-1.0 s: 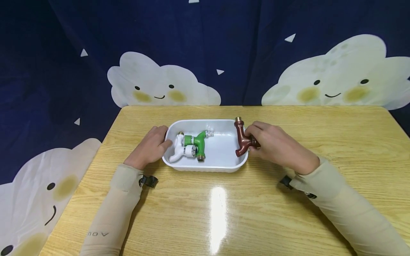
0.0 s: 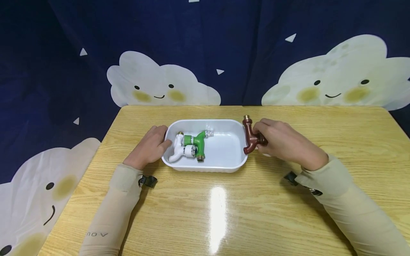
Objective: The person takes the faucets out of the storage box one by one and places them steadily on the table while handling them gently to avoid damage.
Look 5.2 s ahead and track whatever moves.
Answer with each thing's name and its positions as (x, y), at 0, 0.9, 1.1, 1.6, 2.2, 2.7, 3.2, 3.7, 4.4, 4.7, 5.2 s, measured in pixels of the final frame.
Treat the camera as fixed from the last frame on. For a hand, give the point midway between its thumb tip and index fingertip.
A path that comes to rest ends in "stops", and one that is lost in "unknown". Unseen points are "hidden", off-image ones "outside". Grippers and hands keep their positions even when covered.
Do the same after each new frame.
dark red-brown faucet: (251, 139) (258, 137) (260, 136) (265, 135) (268, 137) (270, 138) (272, 139) (274, 140) (276, 141) (277, 143) (277, 145)
right hand: (260, 141) (266, 140) (267, 140) (270, 138) (275, 141) (278, 142) (278, 142) (280, 143) (283, 145) (284, 145) (283, 148)

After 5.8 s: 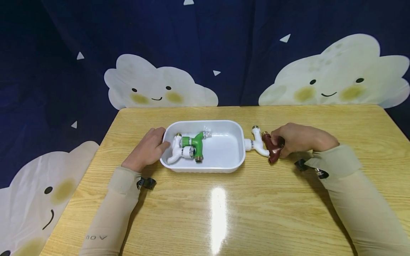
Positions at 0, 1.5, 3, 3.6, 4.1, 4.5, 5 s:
right hand: (281, 152) (279, 153) (275, 146) (269, 142) (266, 141) (262, 142) (257, 144)

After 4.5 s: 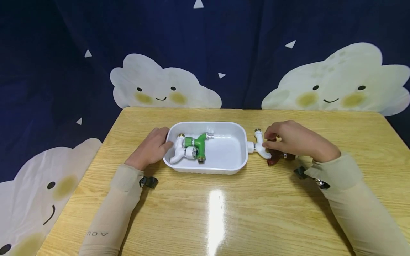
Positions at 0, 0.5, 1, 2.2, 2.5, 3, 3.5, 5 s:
right hand: (265, 145) (260, 147) (256, 147) (247, 148) (244, 147) (236, 144) (225, 145) (199, 152)

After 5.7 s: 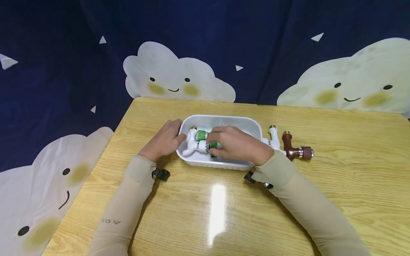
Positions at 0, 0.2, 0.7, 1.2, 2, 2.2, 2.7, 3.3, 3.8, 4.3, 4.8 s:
right hand: (210, 149) (210, 150) (211, 151) (211, 153) (210, 152) (210, 152) (211, 152) (214, 152) (217, 152) stops

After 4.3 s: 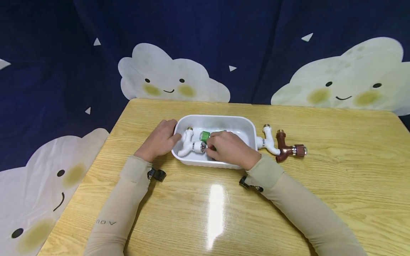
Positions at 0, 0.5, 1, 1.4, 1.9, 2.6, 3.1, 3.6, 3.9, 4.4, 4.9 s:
green faucet: (206, 136) (206, 136) (207, 137) (210, 139) (214, 140) (217, 138) (218, 138) (219, 139) (219, 140) (221, 141) (223, 141)
right hand: (213, 152) (213, 151) (214, 147) (214, 144) (218, 145) (221, 141) (223, 142) (223, 143) (224, 144) (228, 147) (229, 148)

